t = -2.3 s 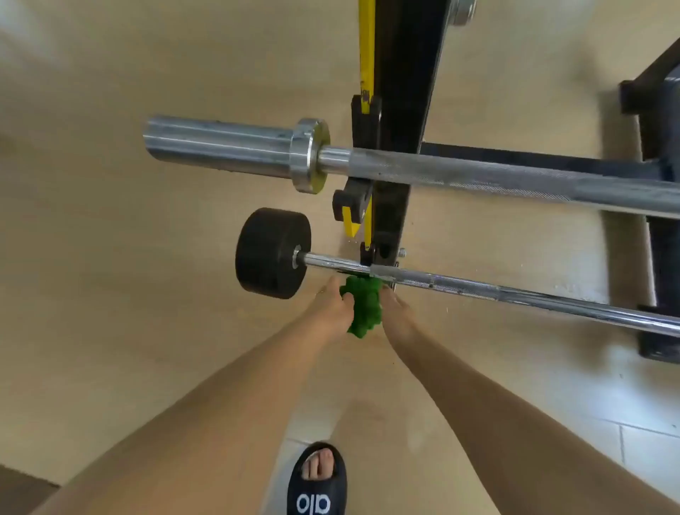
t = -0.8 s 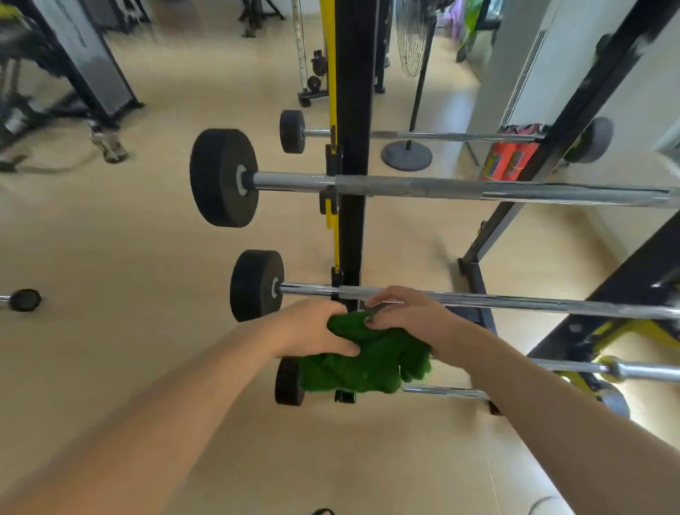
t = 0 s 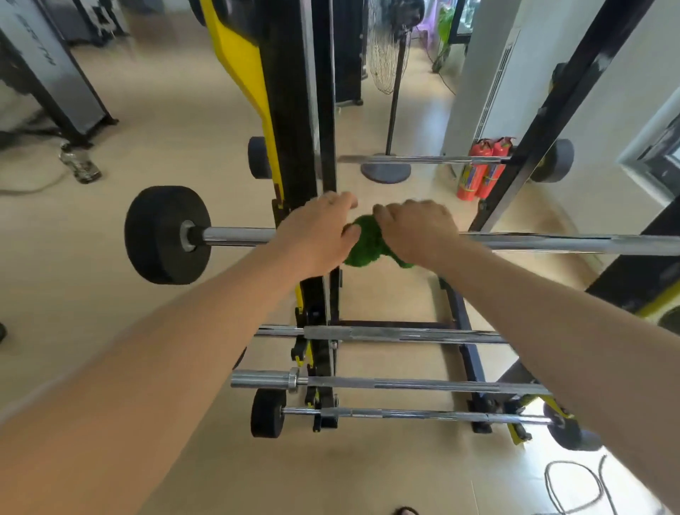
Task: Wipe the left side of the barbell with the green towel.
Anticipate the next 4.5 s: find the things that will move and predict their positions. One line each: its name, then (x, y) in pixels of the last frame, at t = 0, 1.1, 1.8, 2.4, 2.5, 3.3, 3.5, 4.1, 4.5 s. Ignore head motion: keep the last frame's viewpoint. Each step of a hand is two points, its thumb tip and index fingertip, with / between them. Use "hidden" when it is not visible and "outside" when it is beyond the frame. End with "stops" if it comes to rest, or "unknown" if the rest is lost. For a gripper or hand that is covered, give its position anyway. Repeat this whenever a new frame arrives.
green towel: (372, 243) (362, 244) (431, 245) (451, 244) (442, 244) (342, 243) (347, 235) (304, 246) (305, 243)
left hand: (363, 221)/(358, 198) (326, 217)/(315, 227) (327, 218)/(313, 231) (323, 215)/(310, 230) (325, 216)/(312, 231) (281, 196)/(293, 217) (269, 199)/(283, 217) (249, 200)/(248, 215) (190, 174)/(184, 164)
right hand: (380, 223)/(386, 222) (353, 218)/(365, 238) (454, 209)/(468, 243) (468, 212)/(482, 247) (450, 212)/(467, 245) (348, 219)/(358, 234) (303, 243)/(321, 240) (309, 255)/(316, 237) (304, 247)/(302, 230)

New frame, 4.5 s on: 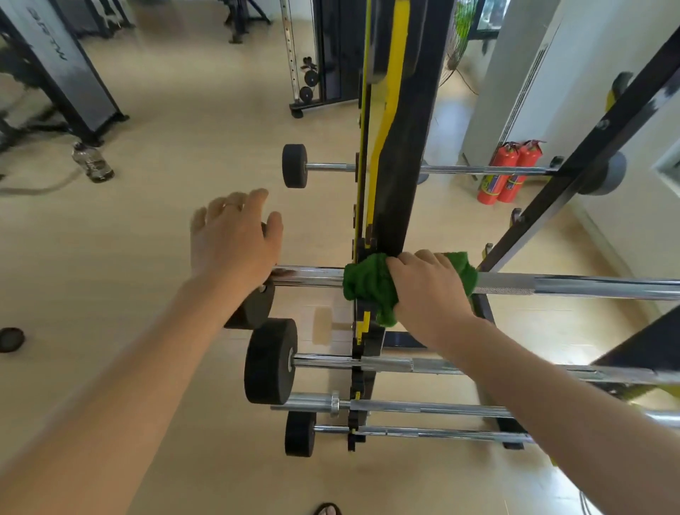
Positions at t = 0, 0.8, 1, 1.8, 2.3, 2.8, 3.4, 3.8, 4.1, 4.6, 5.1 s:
green towel: (391, 285) (315, 287) (316, 290) (314, 280) (309, 296) (298, 280) (297, 289) (379, 279) (455, 282) (432, 284) (523, 288)
left hand: (273, 210)/(260, 196) (243, 197)/(261, 231) (241, 197)/(261, 229) (238, 197)/(260, 230) (239, 200)/(263, 229) (235, 198)/(260, 229) (240, 199)/(259, 229) (311, 207)/(309, 214) (455, 270)/(453, 230) (440, 298)/(439, 251) (566, 307)/(543, 267)
right hand: (391, 290)/(386, 269) (286, 297)/(297, 264) (292, 270)/(295, 255) (280, 247)/(292, 234) (270, 252)/(288, 274) (290, 251)/(303, 268) (285, 245)/(301, 254) (390, 257)/(403, 249) (481, 223)/(446, 244) (526, 266)/(522, 228) (572, 264)/(566, 237)

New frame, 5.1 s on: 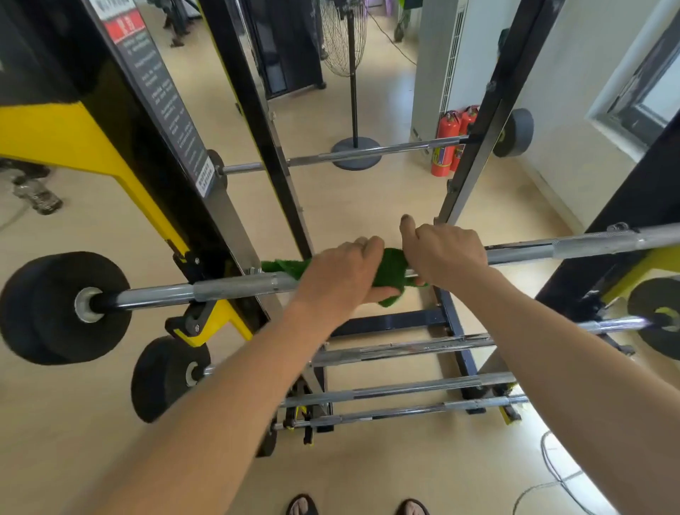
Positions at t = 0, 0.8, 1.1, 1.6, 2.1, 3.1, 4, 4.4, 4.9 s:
green towel: (356, 276) (341, 277) (359, 273) (362, 279) (491, 260) (546, 245) (593, 244) (564, 252) (540, 253)
left hand: (396, 289)/(374, 252) (339, 291)/(332, 259) (381, 285)/(372, 269) (366, 293)/(364, 265) (515, 259)/(499, 244) (584, 246)/(585, 241) (612, 255)/(599, 237) (574, 251)/(574, 229) (546, 257)/(541, 237)
right hand: (411, 243)/(406, 216) (415, 240)/(405, 211) (405, 215)/(409, 250) (515, 230)/(514, 206) (512, 201)/(489, 226) (605, 181)/(576, 221) (637, 207)/(630, 181) (644, 203)/(624, 194) (636, 216)/(627, 184)

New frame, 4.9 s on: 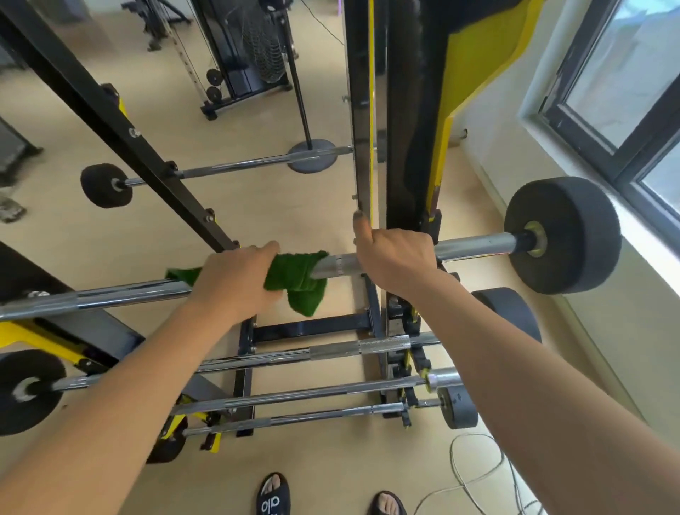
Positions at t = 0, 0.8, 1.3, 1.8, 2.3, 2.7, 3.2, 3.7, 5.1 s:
green towel: (271, 278) (328, 269) (387, 259) (399, 254) (388, 261) (474, 228) (477, 216) (446, 259) (450, 265)
left hand: (281, 282)/(272, 263) (382, 258)/(364, 246) (412, 267)/(404, 230) (421, 261)/(408, 225) (376, 281)/(381, 244) (469, 249)/(470, 204) (504, 197)/(492, 165) (502, 276)/(517, 228) (488, 239)/(483, 235)
right hand: (353, 242)/(356, 209) (360, 211)/(355, 218) (479, 187)/(467, 206) (513, 168)/(526, 193) (514, 167)/(518, 204) (521, 168)/(514, 196) (571, 142)/(532, 174) (577, 134)/(528, 171) (565, 146)/(555, 197)

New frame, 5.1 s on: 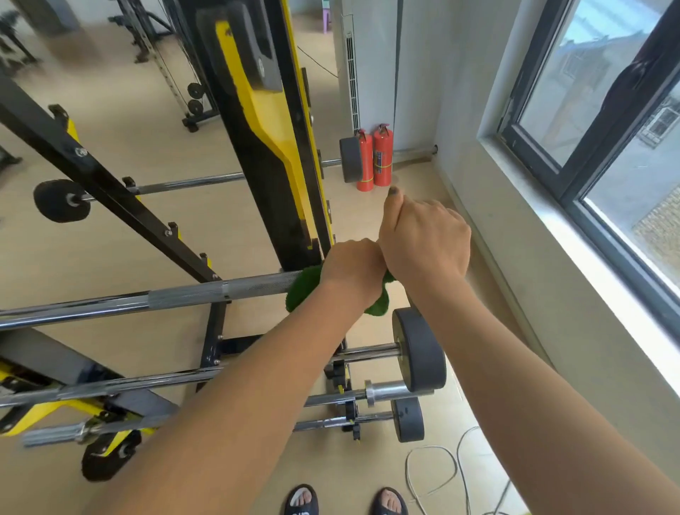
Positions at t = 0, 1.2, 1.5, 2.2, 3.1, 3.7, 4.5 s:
green towel: (338, 289) (362, 308) (360, 280) (363, 288) (367, 299) (358, 287) (277, 286)
left hand: (371, 265)/(369, 260) (365, 287)/(366, 277) (387, 274)/(383, 272) (350, 287)/(356, 253) (356, 275)/(363, 259) (341, 287)/(363, 255) (231, 294)/(243, 268)
right hand: (404, 187)/(407, 230) (403, 191)/(402, 234) (403, 190)/(401, 234) (407, 188)/(408, 235) (408, 191)/(411, 238) (406, 193)/(409, 240) (324, 214)/(321, 222)

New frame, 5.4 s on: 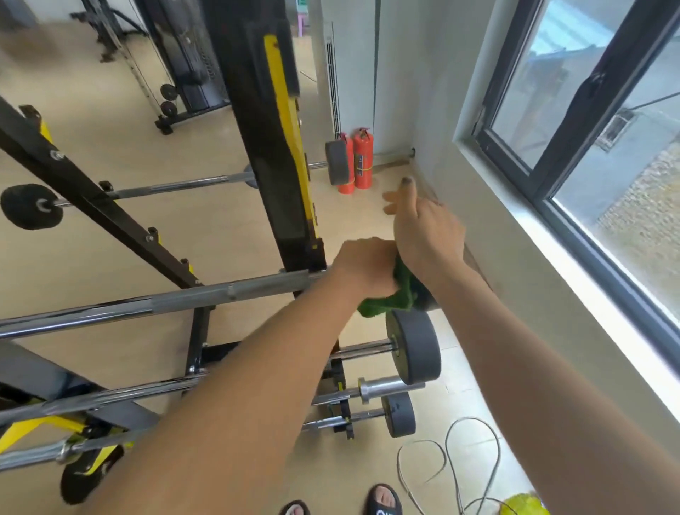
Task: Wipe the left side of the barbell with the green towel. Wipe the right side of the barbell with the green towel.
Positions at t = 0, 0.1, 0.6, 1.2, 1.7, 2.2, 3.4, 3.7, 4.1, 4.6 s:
green towel: (389, 293) (380, 303) (378, 297) (366, 335) (347, 343) (376, 378) (369, 368) (366, 365) (366, 348) (361, 363)
left hand: (397, 275)/(390, 268) (403, 272)/(393, 264) (388, 328)/(391, 290) (378, 332)/(380, 327) (385, 340)/(381, 333) (388, 340)/(387, 344) (318, 391)/(290, 348) (311, 394)/(293, 354) (305, 394)/(295, 351) (304, 394)/(295, 351)
right hand: (412, 184)/(389, 212) (401, 188)/(387, 225) (431, 202)/(401, 213) (415, 325)/(408, 316) (385, 317)/(385, 312) (391, 328)/(389, 327) (354, 344)/(356, 354) (352, 335)/(358, 346) (357, 347)/(356, 350) (362, 349)/(363, 343)

